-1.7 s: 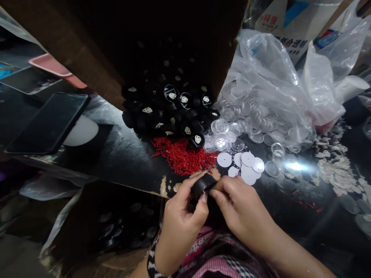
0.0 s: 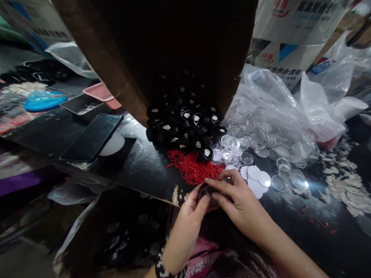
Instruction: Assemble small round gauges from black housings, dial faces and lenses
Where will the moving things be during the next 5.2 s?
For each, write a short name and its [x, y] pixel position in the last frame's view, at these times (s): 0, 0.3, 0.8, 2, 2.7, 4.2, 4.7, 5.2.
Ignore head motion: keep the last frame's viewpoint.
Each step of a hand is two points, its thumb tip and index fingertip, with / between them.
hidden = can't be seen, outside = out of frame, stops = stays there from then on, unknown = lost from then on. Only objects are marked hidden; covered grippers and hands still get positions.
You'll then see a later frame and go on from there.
black gauge housing with dial: [205, 193] [212, 201] [149, 225] hidden hidden hidden hidden hidden
black round gauge housing: [206, 154] [206, 154] [206, 152] [203, 189] [214, 195] [196, 189] [207, 189] [193, 191]
printed round dial face: hidden hidden hidden [219, 190] [215, 196] [196, 189] [207, 189] [193, 191]
clear round lens: [206, 191] [212, 200] [149, 223] hidden hidden hidden hidden hidden
red gauge needle: hidden hidden hidden hidden hidden [210, 191] [210, 193] [226, 200]
left hand: [206, 191]/[209, 180] [217, 203]/[215, 186] [157, 232]/[156, 216] [194, 185]/[204, 178] [210, 197]/[213, 186] [194, 188]/[197, 181] [208, 194]/[208, 182] unknown
right hand: [215, 191]/[205, 181] [215, 177]/[215, 192] [202, 159]/[210, 150] [225, 200]/[219, 194] [221, 192]/[220, 189] [212, 192]/[214, 190] [215, 194]/[214, 198] [236, 200]/[236, 204]

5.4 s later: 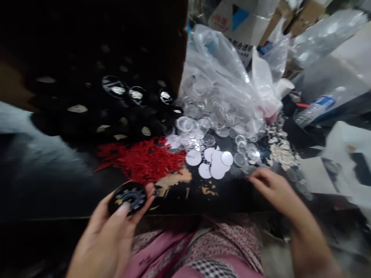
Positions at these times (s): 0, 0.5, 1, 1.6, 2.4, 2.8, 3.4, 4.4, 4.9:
black round gauge housing: [128, 199] [131, 195] [134, 195] [136, 196] [155, 192] [159, 191] [165, 188] [163, 189] [166, 186]
printed round dial face: [129, 198] [132, 195] [135, 195] [137, 196] [155, 192] [159, 191] [165, 188] [163, 189] [167, 186]
red gauge needle: hidden hidden hidden hidden hidden [175, 184] [169, 193] [168, 189] [168, 187]
left hand: [127, 197]/[127, 188] [126, 195]/[133, 183] [131, 196]/[135, 183] [131, 196]/[135, 185] [150, 203]/[152, 189] unknown
right hand: [249, 178]/[249, 182] [175, 175]/[176, 174] [174, 173]/[176, 172] [204, 178]/[204, 179] [177, 177]/[181, 176] [176, 186]/[182, 186] [175, 191]/[175, 195] [169, 189]/[167, 191] [191, 146]/[193, 141]

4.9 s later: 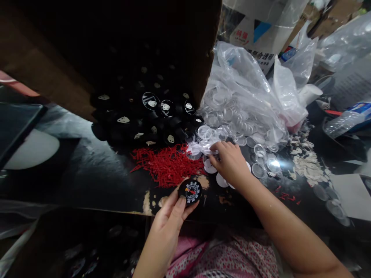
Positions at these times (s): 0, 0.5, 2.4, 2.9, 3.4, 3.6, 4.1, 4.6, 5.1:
black round gauge housing: hidden hidden hidden hidden [198, 158] [198, 158] [219, 187] [209, 187] [211, 173]
clear round lens: [212, 151] [186, 184] hidden hidden hidden hidden hidden hidden hidden
left hand: [182, 193]/[186, 182] [180, 183]/[188, 178] unknown
right hand: [213, 154]/[214, 149] [192, 196]/[188, 180] [194, 203]/[193, 205] [240, 187]/[238, 169] [248, 127]/[254, 118] [235, 128]/[243, 115] [233, 192]/[226, 187] [235, 166]/[229, 164] [238, 185]/[238, 167]

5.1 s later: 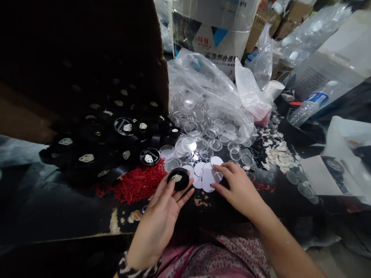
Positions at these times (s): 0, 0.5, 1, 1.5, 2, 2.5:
black round gauge housing: [179, 179] [176, 198] [175, 202] [173, 203] [182, 204] [171, 218]
printed round dial face: [212, 176] [211, 176] [212, 174] [198, 194] [184, 203] [173, 218]
left hand: [175, 178]/[178, 172] [160, 198]/[174, 189] [160, 196]/[174, 188] [162, 199]/[175, 190] [177, 206]/[180, 193] [172, 220]/[171, 204]
right hand: [211, 185]/[210, 167] [210, 183]/[204, 181] [214, 170]/[209, 170] [201, 188]/[196, 180] [189, 197]/[190, 196] [185, 209]/[176, 204]

